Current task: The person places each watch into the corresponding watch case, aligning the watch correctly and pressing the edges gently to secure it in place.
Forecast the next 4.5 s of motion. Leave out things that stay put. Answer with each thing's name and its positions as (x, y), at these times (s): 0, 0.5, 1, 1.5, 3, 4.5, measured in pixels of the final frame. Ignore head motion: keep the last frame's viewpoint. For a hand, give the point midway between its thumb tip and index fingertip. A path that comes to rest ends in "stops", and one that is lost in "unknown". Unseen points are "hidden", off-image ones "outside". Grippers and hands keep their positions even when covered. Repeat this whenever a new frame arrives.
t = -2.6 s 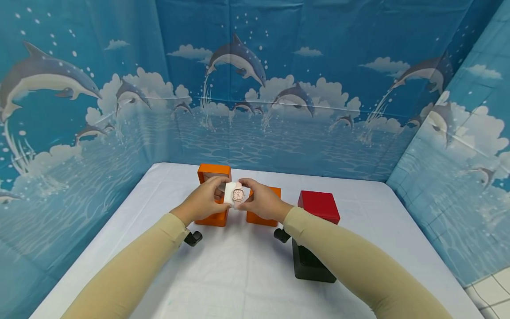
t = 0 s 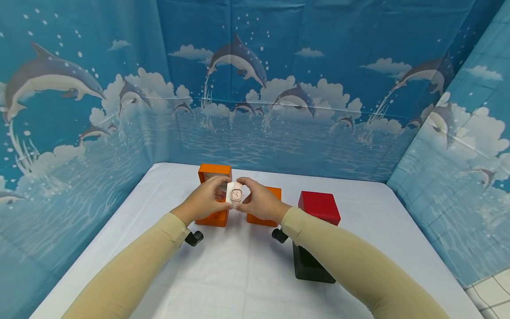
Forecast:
white watch with rose-gold case on a cushion: (236, 195) (235, 195) (235, 195) (234, 196) (219, 197) (211, 204)
left hand: (241, 193) (241, 193) (241, 193) (240, 194) (224, 195) (218, 202)
right hand: (243, 193) (242, 193) (241, 193) (240, 194) (231, 197) (223, 207)

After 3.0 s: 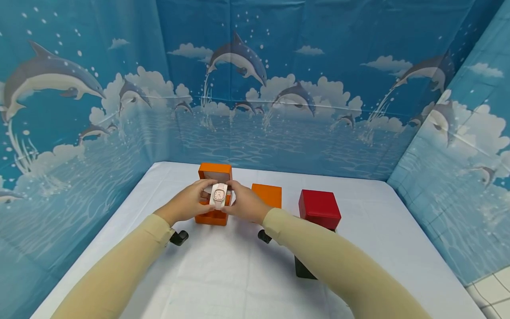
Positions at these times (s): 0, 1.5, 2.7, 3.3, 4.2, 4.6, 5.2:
white watch with rose-gold case on a cushion: (219, 196) (212, 203) stops
left hand: (225, 194) (218, 201) stops
right hand: (231, 196) (223, 206) stops

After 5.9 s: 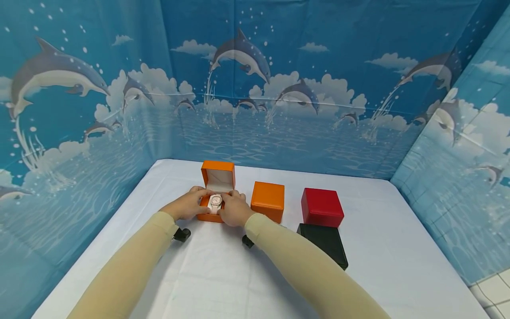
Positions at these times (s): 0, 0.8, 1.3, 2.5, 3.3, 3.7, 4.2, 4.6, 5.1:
left hand: (222, 201) (222, 203) (222, 202) (222, 202) (221, 202) (222, 201) (221, 198) (212, 174) (216, 158)
right hand: (228, 203) (227, 202) (227, 202) (228, 202) (229, 203) (228, 202) (228, 199) (233, 171) (237, 163)

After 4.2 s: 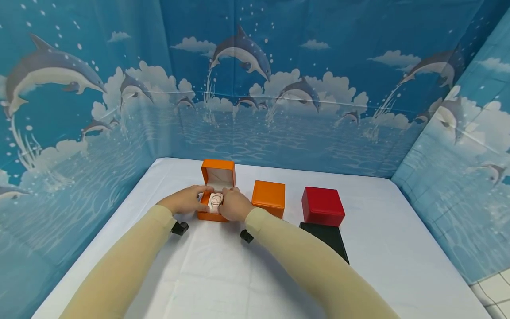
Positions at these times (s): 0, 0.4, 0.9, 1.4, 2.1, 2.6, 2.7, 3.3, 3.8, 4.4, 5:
left hand: (221, 198) (212, 173) (216, 158) (217, 163) (216, 164) (216, 164) stops
right hand: (228, 199) (233, 170) (237, 162) (237, 166) (237, 167) unknown

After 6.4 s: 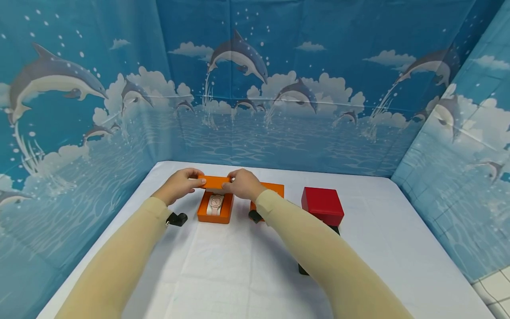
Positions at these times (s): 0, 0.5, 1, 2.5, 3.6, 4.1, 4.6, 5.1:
left hand: (213, 178) (213, 183) (213, 187) (212, 201) stops
right hand: (232, 182) (232, 187) (230, 189) (229, 204) stops

